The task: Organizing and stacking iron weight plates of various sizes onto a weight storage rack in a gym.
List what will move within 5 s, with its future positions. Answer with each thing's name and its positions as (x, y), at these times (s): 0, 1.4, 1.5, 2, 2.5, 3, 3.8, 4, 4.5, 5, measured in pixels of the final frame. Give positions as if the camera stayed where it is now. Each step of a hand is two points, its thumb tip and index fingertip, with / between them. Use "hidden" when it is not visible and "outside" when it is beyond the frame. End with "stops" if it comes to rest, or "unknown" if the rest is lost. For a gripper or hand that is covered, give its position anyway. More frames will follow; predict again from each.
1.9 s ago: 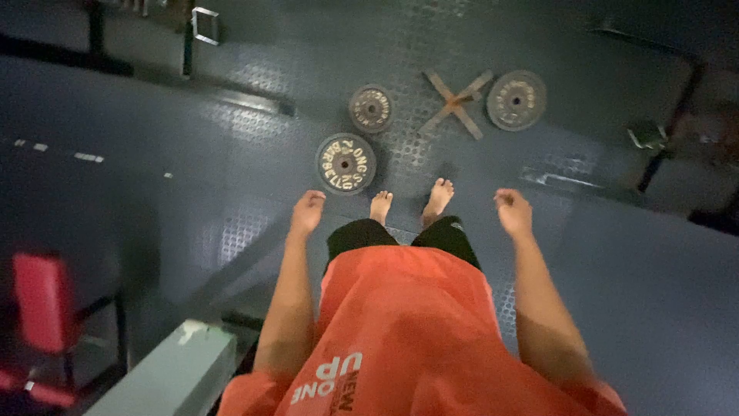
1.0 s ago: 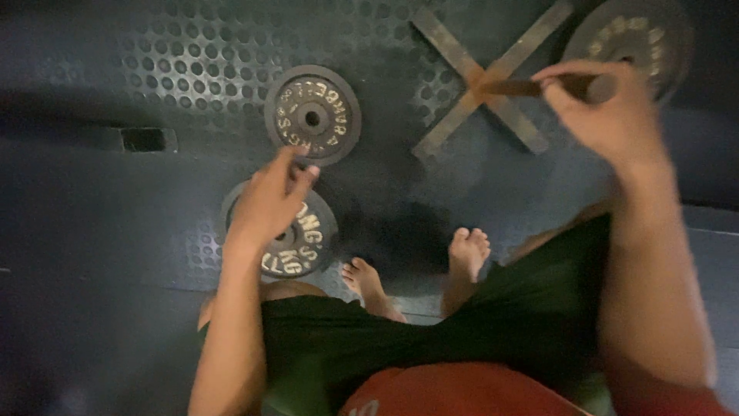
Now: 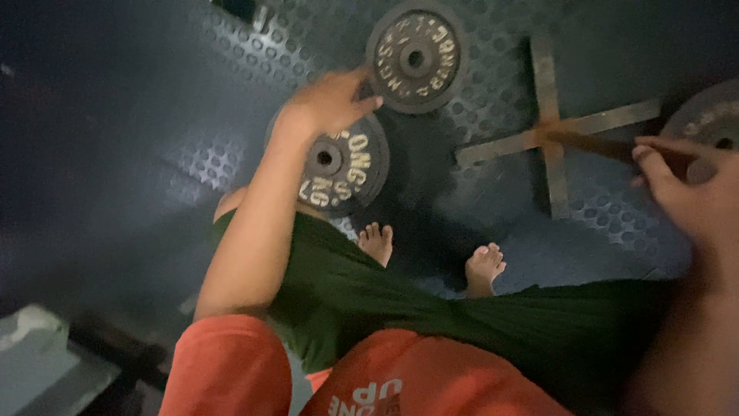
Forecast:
7.5 kg iron weight plate: (327, 157) (327, 157) (327, 157) (325, 157) (328, 157) (342, 167) (348, 176) (367, 189) (436, 235) (454, 216)
left hand: (379, 99)/(381, 77) (254, 81)/(255, 63) (280, 115)/(266, 98) (290, 108)/(273, 113) (302, 108)/(276, 114) (312, 122)/(297, 125) (305, 135)/(287, 136) (312, 179)/(310, 163) (381, 222)/(380, 203) (417, 214)/(407, 201)
right hand: (639, 150)/(636, 144) (490, 233)/(480, 210) (469, 247)/(454, 231) (315, 210)/(309, 175) (326, 198)/(318, 171) (381, 157)/(393, 129) (391, 154)/(403, 166) (404, 192)/(430, 189) (470, 251)/(480, 256) (476, 219)/(509, 223)

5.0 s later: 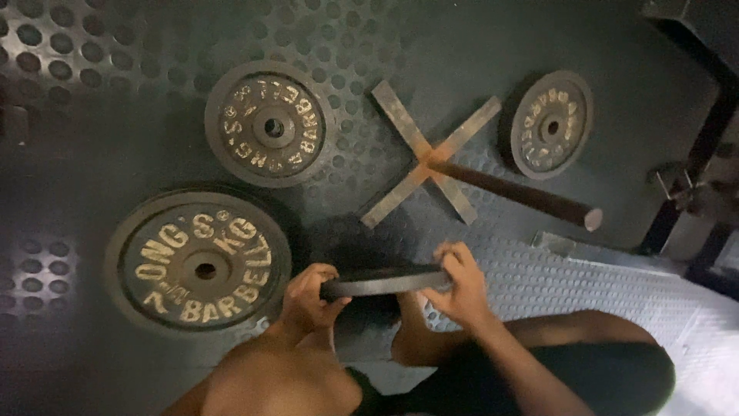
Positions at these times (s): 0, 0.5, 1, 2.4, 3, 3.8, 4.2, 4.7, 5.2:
7.5 kg iron weight plate: (385, 280) (386, 283) (403, 325) (455, 280) (472, 288) (600, 249) (624, 217) (602, 199) (586, 230)
left hand: (350, 299)/(330, 283) (244, 215)/(260, 230) (378, 355)/(398, 286) (446, 298)/(450, 261) (325, 231)/(330, 218) (509, 226)/(451, 199) (589, 196)/(532, 188) (582, 187)/(508, 176) (520, 219)/(477, 205)
right hand: (412, 283)/(441, 271) (427, 308)/(427, 286) (420, 329)/(411, 310) (457, 289)/(447, 268) (489, 304)/(487, 282) (684, 216)/(721, 249) (703, 149)/(668, 137) (660, 152)/(630, 135) (658, 180)/(640, 167)

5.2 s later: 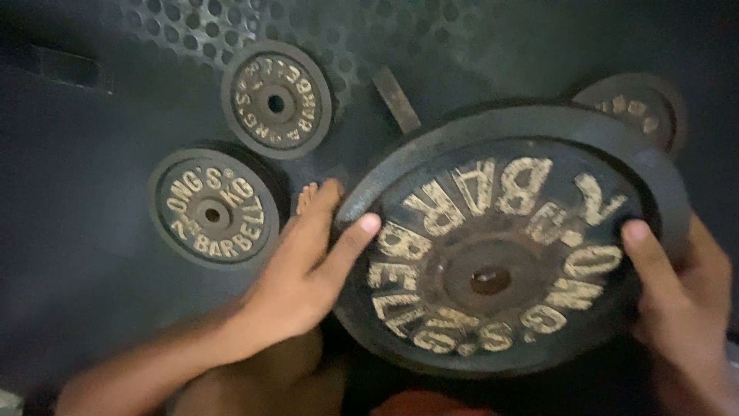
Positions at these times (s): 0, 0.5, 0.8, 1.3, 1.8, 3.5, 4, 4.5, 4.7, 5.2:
7.5 kg iron weight plate: (494, 260) (466, 217) (447, 184) (442, 171) stops
7.5 kg iron weight plate: (212, 213) (212, 213) (212, 213) (212, 213) (212, 213) (212, 213) (212, 213) (212, 213) (212, 213) (228, 213)
left hand: (370, 222)/(357, 200) (375, 178)/(355, 187) (381, 148)/(366, 148) (387, 147)/(373, 138) (388, 146)/(374, 142) outside (226, 182)/(218, 165) (204, 169)/(175, 151) (214, 165)/(179, 152) (212, 154)/(188, 143)
right hand: (634, 227)/(630, 206) (571, 189)/(558, 187) (522, 149)/(522, 162) (503, 138)/(510, 153) (496, 137)/(505, 150) (499, 111)/(520, 133) unknown

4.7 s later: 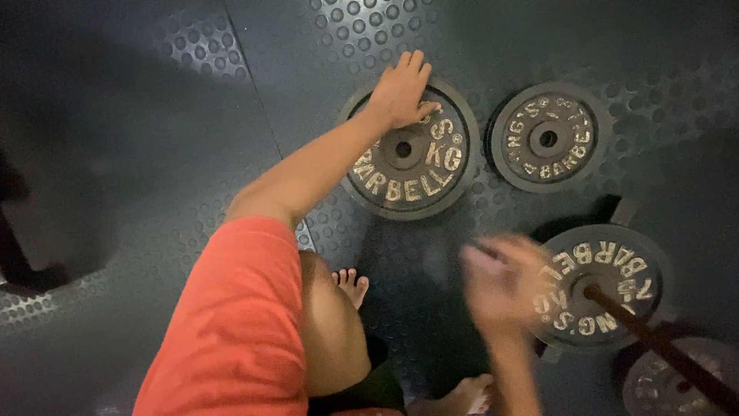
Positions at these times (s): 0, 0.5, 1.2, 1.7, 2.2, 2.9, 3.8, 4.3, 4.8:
7.5 kg iron weight plate: (404, 149) (409, 151) (405, 156) (406, 169) (403, 172) (403, 173) (439, 268) (438, 296) (436, 321)
left hand: (437, 107)/(425, 69) (443, 99)/(434, 71) (436, 108)/(425, 77) (440, 121)/(419, 91) (438, 121)/(420, 90) (437, 123)/(401, 97) (424, 286)/(442, 256) (395, 294)/(395, 289) (419, 348)/(438, 326)
right hand: (475, 250)/(489, 235) (361, 209)/(395, 150) (367, 207)/(399, 171) (426, 176)/(450, 168) (465, 172)/(478, 172) (468, 172)/(481, 168) (448, 283)/(441, 267) (463, 356)/(464, 325) (458, 361)/(453, 321)

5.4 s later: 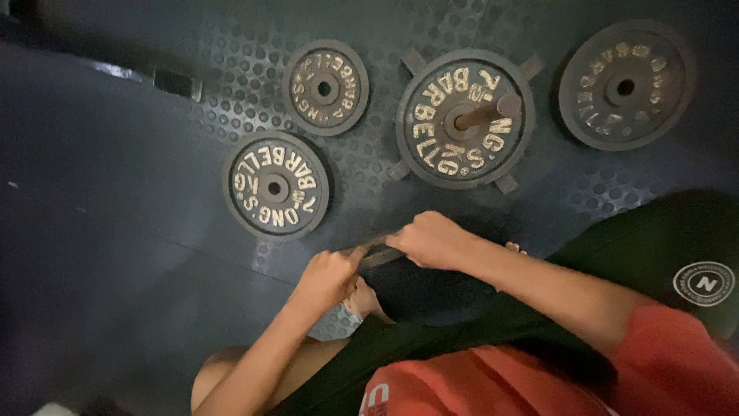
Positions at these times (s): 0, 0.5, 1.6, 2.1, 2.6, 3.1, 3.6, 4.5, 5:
7.5 kg iron weight plate: (374, 250) (449, 205) (418, 179) (459, 158) (465, 168) (460, 183) (458, 183) (613, 173) (532, 117)
left hand: (352, 282)/(361, 252) (408, 225)/(428, 204) (395, 200)/(400, 186) (435, 203)/(420, 151) (400, 169)/(410, 152) (405, 178)/(404, 163) (410, 184)/(387, 169) (537, 25)/(542, 33) outside/(455, 6)
right hand: (410, 251)/(404, 247) (500, 226)/(492, 219) (443, 185)/(448, 193) (519, 173)/(509, 153) (505, 188)/(521, 169) (501, 187)/(520, 180) (506, 189)/(538, 198) outside (677, 121)/(679, 125)

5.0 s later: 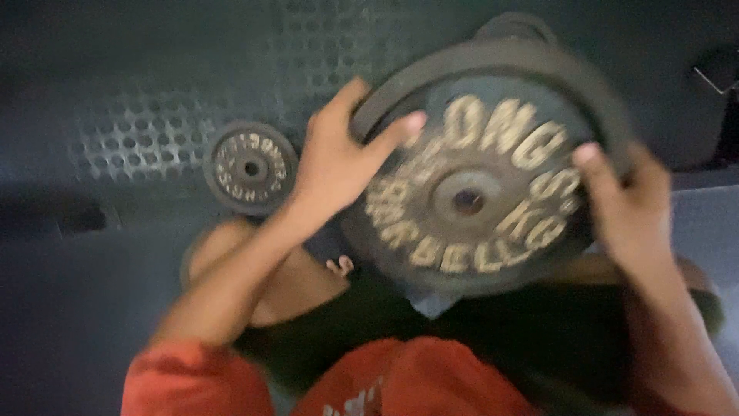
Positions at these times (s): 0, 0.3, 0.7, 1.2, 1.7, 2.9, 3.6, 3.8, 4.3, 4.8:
7.5 kg iron weight plate: (473, 188) (444, 186) (451, 176) (443, 174) (435, 168) (417, 159) (411, 160) stops
left hand: (415, 121)/(373, 129) (374, 128)/(334, 144) (378, 128)/(344, 151) (378, 133)/(346, 152) (372, 133)/(317, 126) (353, 130)/(330, 140) (356, 134)/(334, 146) (350, 137)/(334, 149) (351, 139)/(331, 152) (354, 142)/(331, 148)
right hand: (584, 150)/(583, 142) (539, 133)/(540, 133) (533, 112)/(539, 120) (514, 111)/(515, 124) (496, 101)/(499, 113) (458, 101)/(471, 120) (446, 107)/(461, 116) (450, 105)/(465, 116) (449, 106)/(459, 111) (443, 107)/(459, 96)

